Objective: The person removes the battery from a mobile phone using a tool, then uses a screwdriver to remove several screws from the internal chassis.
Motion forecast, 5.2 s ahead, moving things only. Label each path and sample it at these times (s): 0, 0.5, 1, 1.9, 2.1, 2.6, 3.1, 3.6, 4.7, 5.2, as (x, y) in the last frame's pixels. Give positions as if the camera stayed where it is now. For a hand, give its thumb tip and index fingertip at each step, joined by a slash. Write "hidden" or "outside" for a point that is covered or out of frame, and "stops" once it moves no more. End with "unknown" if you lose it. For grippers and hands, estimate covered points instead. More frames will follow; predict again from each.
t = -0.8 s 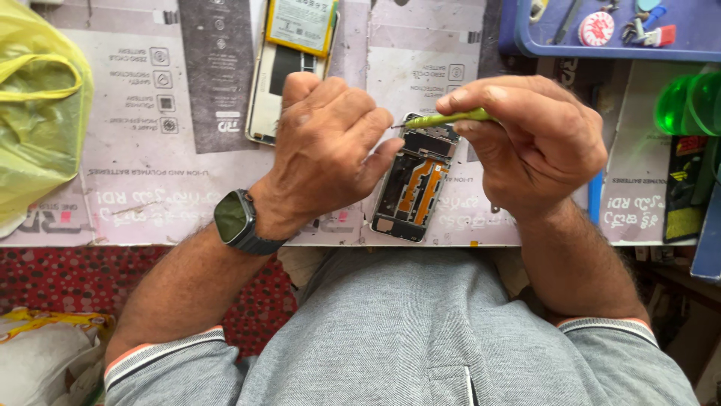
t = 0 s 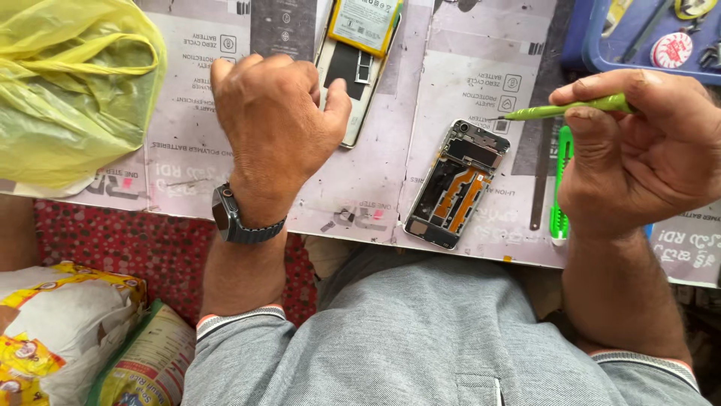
green precision screwdriver: (563, 109) (517, 117) (508, 115) (504, 114) (495, 115) (483, 128) (483, 125) (493, 125) stops
left hand: (337, 81)/(310, 104) (432, 171)/(439, 142) (431, 177)/(438, 154) stops
right hand: (578, 110)/(641, 77) (509, 122)/(549, 97) (499, 114)/(542, 99) (500, 108)/(537, 95) (489, 116)/(513, 96) (478, 137)/(505, 120) (475, 139)/(497, 115) (488, 144)/(515, 113) (491, 133)/(507, 113) (492, 135)/(507, 118)

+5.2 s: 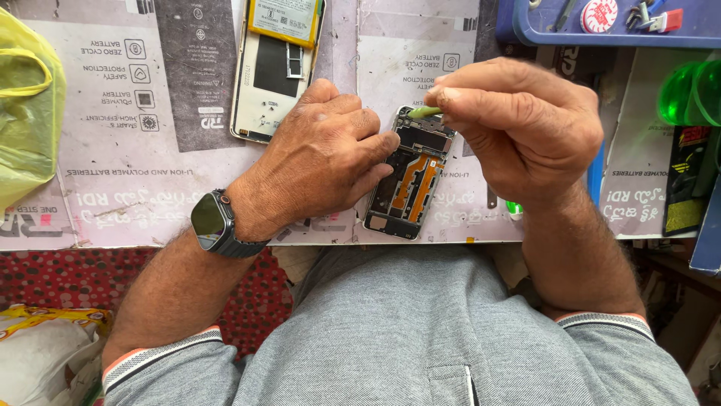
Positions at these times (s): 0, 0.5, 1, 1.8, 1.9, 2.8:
right hand: (435, 123)/(446, 104) (427, 134)/(437, 112) (427, 130)/(444, 108) (430, 127)/(441, 105) (427, 137)/(440, 114) (425, 125)/(433, 106)

